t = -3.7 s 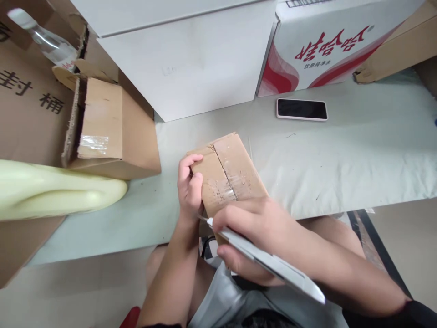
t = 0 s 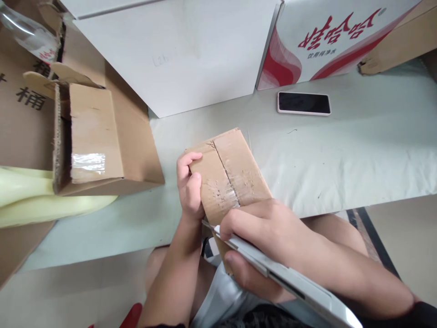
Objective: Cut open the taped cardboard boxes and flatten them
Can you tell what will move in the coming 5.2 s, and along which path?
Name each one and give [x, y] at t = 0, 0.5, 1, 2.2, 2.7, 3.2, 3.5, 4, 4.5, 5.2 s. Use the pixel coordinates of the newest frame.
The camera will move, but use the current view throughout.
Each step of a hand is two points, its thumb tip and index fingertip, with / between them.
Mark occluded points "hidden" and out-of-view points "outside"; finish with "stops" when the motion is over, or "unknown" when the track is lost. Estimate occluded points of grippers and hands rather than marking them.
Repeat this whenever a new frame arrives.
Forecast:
small taped cardboard box: [230, 185] [232, 195] [210, 187] [229, 144] [233, 138] stops
white utility knife: [281, 275] [332, 249] [294, 163] [300, 156] [293, 152] [301, 152] [302, 152] [302, 152] [302, 152] [299, 156]
left hand: [195, 172]/[198, 158] [202, 175]/[195, 158] [147, 168]/[144, 156] unknown
right hand: [231, 255]/[231, 254] [259, 229]/[273, 229] [267, 145]/[266, 155] [271, 157]/[287, 143] [269, 147]/[288, 144] [283, 144]/[296, 143] [282, 144]/[295, 143] [282, 145]/[295, 143] [281, 146]/[294, 144] [278, 149]/[289, 148]

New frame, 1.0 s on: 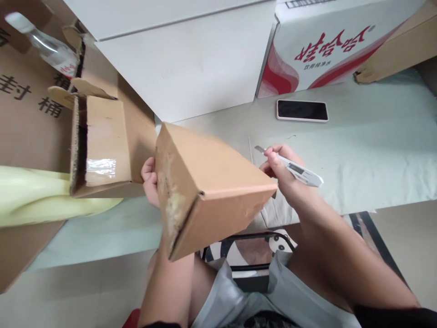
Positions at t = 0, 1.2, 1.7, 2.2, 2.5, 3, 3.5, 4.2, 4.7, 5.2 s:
small taped cardboard box: [212, 190] [230, 149] [233, 143] stops
white utility knife: [291, 167] [296, 160] [290, 157] [298, 156] stops
right hand: [265, 150]/[265, 159] [268, 161]/[285, 148] [268, 151]/[286, 148] [281, 148]/[293, 148] [280, 149]/[292, 148] [280, 150]/[293, 148] [279, 150]/[291, 149] [276, 154]/[287, 153] stops

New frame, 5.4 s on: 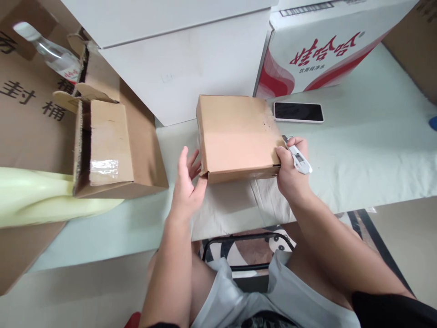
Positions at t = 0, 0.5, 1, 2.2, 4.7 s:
small taped cardboard box: [237, 138] [237, 140] [228, 141] [257, 130] [256, 127]
white utility knife: [297, 156] [299, 157] [288, 157] hidden [304, 256]
left hand: [204, 174]/[186, 147] [204, 169]/[198, 151] [195, 166]/[184, 152] [217, 197]/[203, 174] [224, 193]/[205, 174]
right hand: [278, 151]/[287, 149] [276, 149]/[286, 150] [267, 153]/[277, 149] unknown

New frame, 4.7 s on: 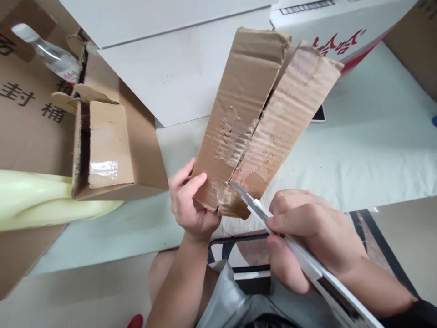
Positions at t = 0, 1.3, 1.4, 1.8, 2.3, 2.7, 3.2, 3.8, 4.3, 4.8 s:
small taped cardboard box: [256, 128] [234, 124] [237, 126] [233, 125] [234, 124] [234, 123] [233, 123] [236, 124] stops
white utility knife: [307, 260] [307, 254] [307, 254] [305, 254] [312, 254] [306, 254] [304, 256] [288, 256] [284, 254] [277, 250]
left hand: [224, 194]/[205, 175] [219, 197]/[178, 174] [218, 195]/[178, 174] [215, 193]/[178, 174] [219, 195]/[182, 175] [216, 194]/[188, 176] [218, 192]/[190, 177] [219, 193]/[190, 177] [219, 195]/[188, 175] [212, 192]/[185, 174]

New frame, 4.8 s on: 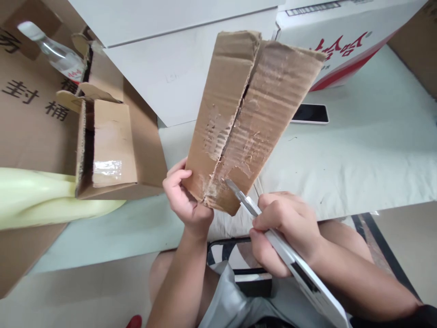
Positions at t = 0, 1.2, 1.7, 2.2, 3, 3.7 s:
small taped cardboard box: [244, 124] [245, 123] [244, 124] [239, 122] [216, 121] [198, 123]
white utility knife: [287, 253] [296, 263] [298, 262] [340, 256] [270, 158] [268, 155]
left hand: [217, 192]/[190, 174] [220, 200]/[192, 174] [222, 199]/[192, 175] [216, 191]/[188, 174] [189, 183]/[173, 173] [189, 170]/[173, 170]
right hand: [260, 228]/[267, 239] [261, 235]/[270, 250] [263, 235]/[271, 247] [295, 225]/[299, 233] [277, 165]/[269, 158] [250, 178]/[248, 172]

